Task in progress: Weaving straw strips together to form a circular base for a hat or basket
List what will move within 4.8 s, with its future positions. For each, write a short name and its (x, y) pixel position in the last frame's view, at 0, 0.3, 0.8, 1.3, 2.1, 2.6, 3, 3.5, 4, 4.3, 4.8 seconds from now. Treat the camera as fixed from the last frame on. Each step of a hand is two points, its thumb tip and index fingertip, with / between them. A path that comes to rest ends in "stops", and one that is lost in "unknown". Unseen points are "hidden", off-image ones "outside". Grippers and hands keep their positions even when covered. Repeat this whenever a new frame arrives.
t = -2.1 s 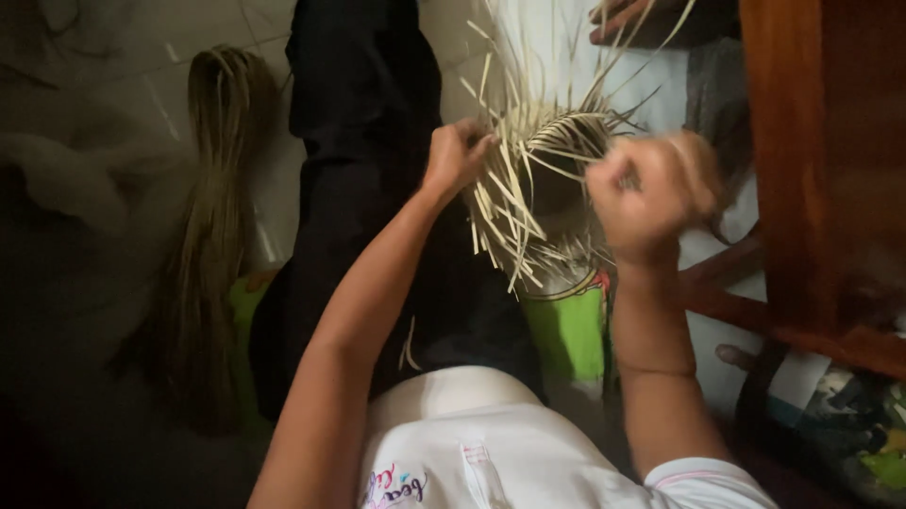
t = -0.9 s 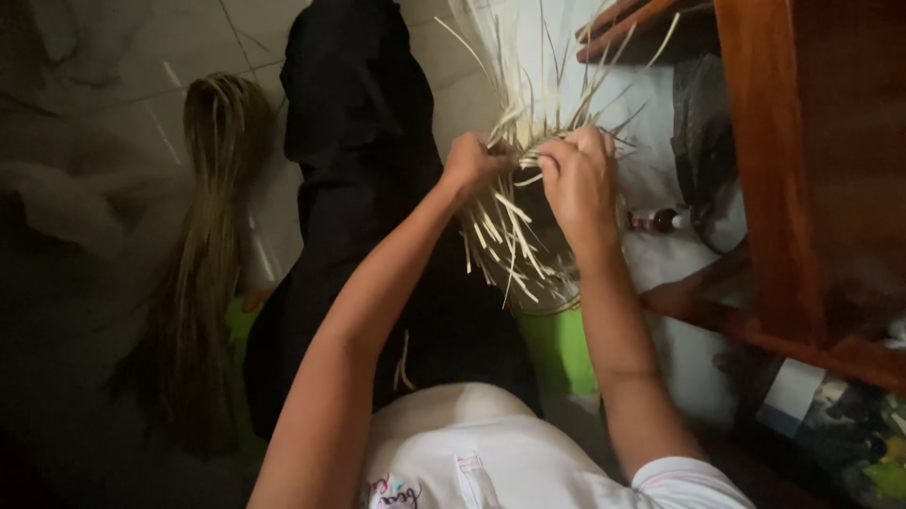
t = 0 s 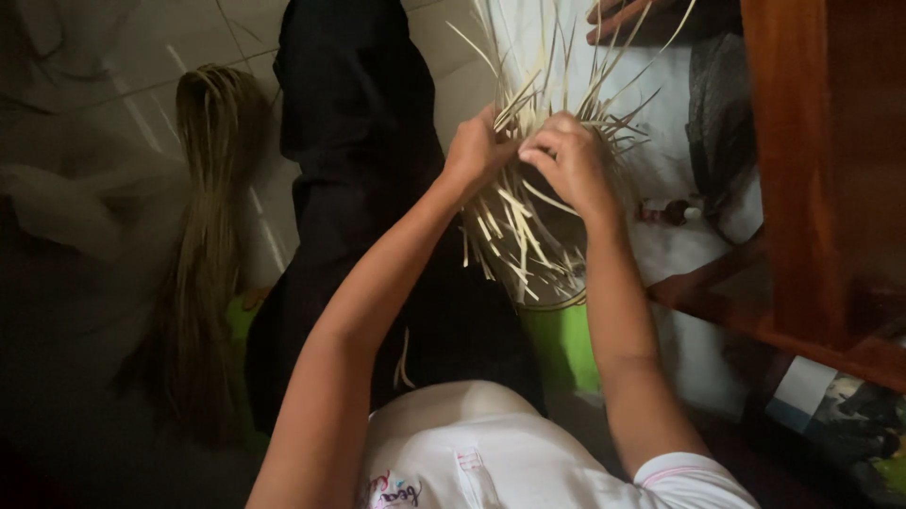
left hand: (523, 144)/(504, 130) (493, 109)/(473, 92) (465, 148)/(462, 144) (465, 141)/(474, 136) (473, 149)/(470, 147) (468, 143)/(476, 146) (470, 149)/(473, 143) (476, 152)/(476, 150) stops
right hand: (517, 156)/(524, 151) (466, 167)/(460, 173) (521, 148)/(516, 144) (478, 127)/(486, 123) (470, 134)/(481, 136) (484, 157)/(479, 151) (475, 139)/(480, 135) (476, 127)/(484, 133) (490, 155)/(493, 145) (485, 149)/(486, 145) (483, 132)/(498, 138)

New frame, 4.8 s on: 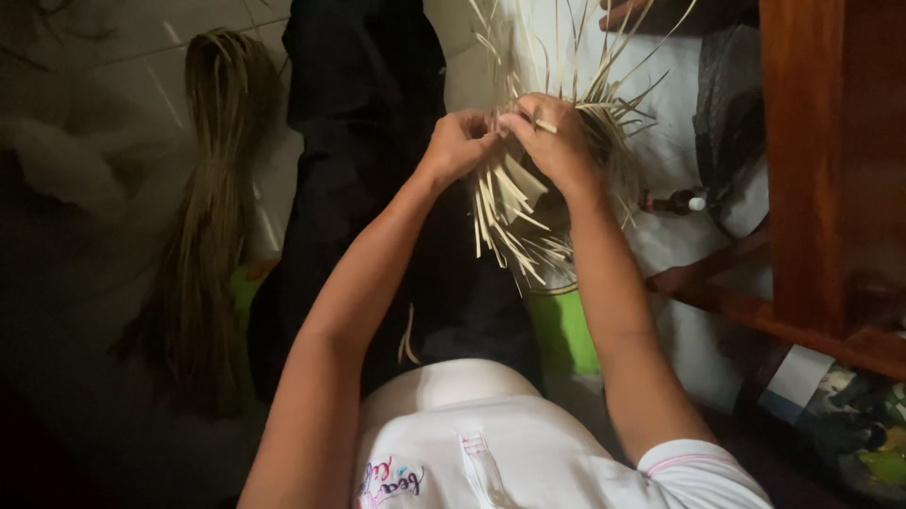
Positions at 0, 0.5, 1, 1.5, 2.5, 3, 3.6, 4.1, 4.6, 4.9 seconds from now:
left hand: (494, 139)/(491, 144) (500, 128)/(498, 132) (492, 136)/(495, 129) (500, 134)/(498, 136) (504, 133)/(504, 135) (508, 138)/(508, 136) (509, 143)/(505, 148) (501, 146)/(503, 145) (508, 143)/(512, 140) (512, 133)/(512, 139)
right hand: (502, 118)/(517, 126) (507, 132)/(515, 129) (511, 123)/(516, 118) (515, 128)/(521, 117) (520, 130)/(524, 143) (522, 106)/(533, 116) (523, 150)/(531, 139) (519, 133)/(519, 132) (532, 110)/(536, 112) (522, 132)/(531, 139)

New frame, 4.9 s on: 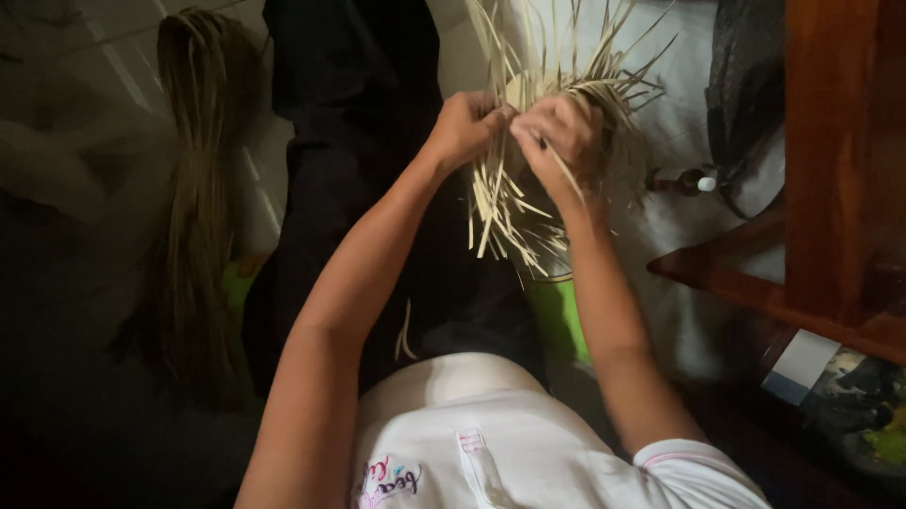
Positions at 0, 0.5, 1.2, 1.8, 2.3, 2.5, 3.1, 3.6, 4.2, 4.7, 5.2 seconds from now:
left hand: (507, 117)/(508, 124) (505, 123)/(504, 125) (514, 125)/(518, 118) (519, 132)/(517, 128) (523, 127)/(516, 125) stops
right hand: (517, 116)/(527, 123) (536, 87)/(539, 84) (529, 103)/(539, 108) (548, 114)/(545, 108) (544, 96)/(548, 94) (531, 108)/(542, 109) (524, 185)/(527, 184) (542, 143)/(544, 142) (543, 151)/(544, 138) (548, 107)/(552, 116) (574, 29)/(573, 21)

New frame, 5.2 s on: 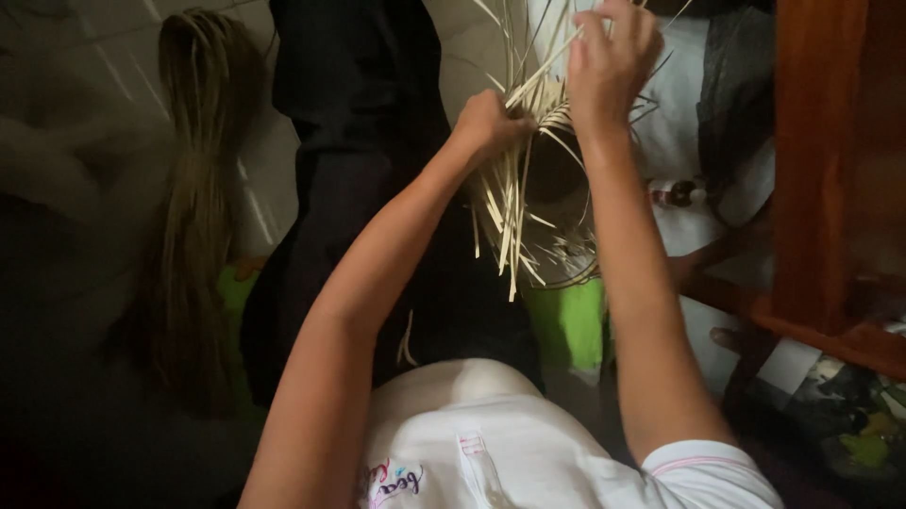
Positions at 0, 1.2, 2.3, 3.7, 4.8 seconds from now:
partly woven straw piece with loose strips: (541, 139) (535, 139) (522, 132) stops
left hand: (527, 129)/(517, 130) (524, 110)/(511, 90) (464, 114)/(467, 116) (464, 114)/(462, 107) (466, 114)/(469, 111)
right hand: (577, 35)/(577, 27) (529, 127)/(528, 126) (529, 159)/(543, 133) (463, 105)/(469, 103) (469, 111)/(478, 102)

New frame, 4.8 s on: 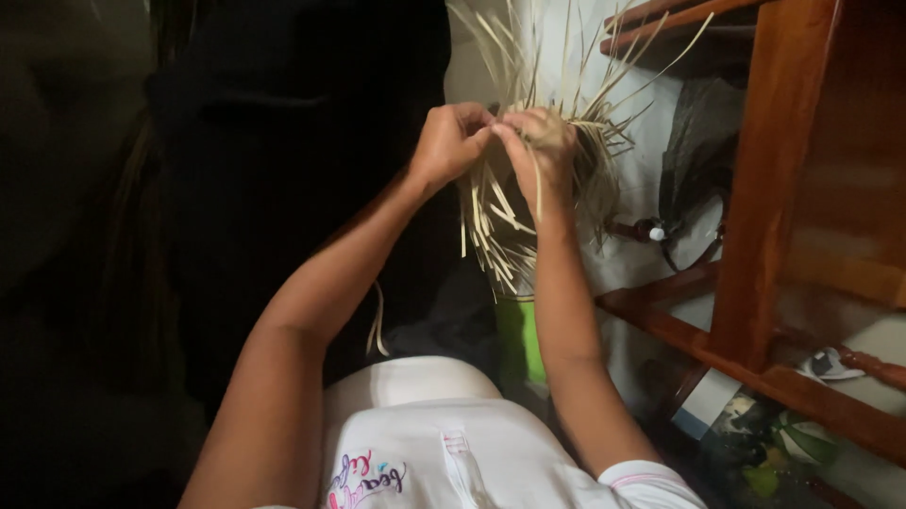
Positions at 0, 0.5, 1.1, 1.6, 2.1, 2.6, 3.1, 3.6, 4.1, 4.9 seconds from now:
partly woven straw piece with loose strips: (535, 163) (533, 162) (537, 164) (536, 164) (537, 162) (536, 165) (536, 164) (533, 161) (537, 162) (578, 164)
left hand: (489, 134)/(492, 133) (490, 141)/(496, 134) (498, 137)/(499, 139) (497, 140)/(495, 144) (501, 132)/(502, 135) (505, 137)/(506, 127) (511, 148)/(510, 148) (506, 139)/(506, 145) (508, 149)/(512, 138) (521, 149)/(526, 145)
right hand: (493, 132)/(504, 126) (501, 115)/(504, 113) (510, 149)/(509, 145) (556, 90)/(560, 78) (510, 147)/(513, 144) (516, 139)/(525, 135) (519, 136)/(523, 134) (548, 106)/(548, 100) (523, 127)/(529, 125) (574, 118)/(578, 125)

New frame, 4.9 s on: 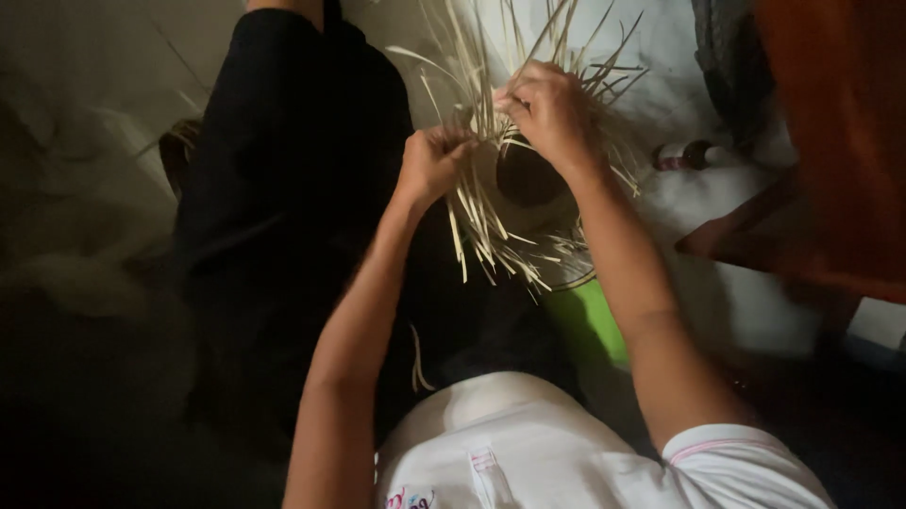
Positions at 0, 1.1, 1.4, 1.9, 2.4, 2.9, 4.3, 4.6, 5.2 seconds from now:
partly woven straw piece with loose strips: (527, 141) (539, 152) (538, 152) (541, 155) stops
left hand: (468, 151)/(472, 145) (482, 147)/(484, 152) (480, 156)/(488, 147) (501, 153)/(499, 162) (502, 159)/(495, 153) (508, 147)/(503, 160) (505, 146)/(492, 146) (517, 150)/(507, 146) (508, 152)/(502, 159)
right hand: (497, 102)/(504, 106) (504, 142)/(505, 142) (498, 125)/(503, 131) (512, 135)/(516, 142) (519, 96)/(519, 109) (516, 144)/(515, 147) (535, 189)/(531, 189) (545, 159)/(543, 156) (529, 130)/(528, 129)

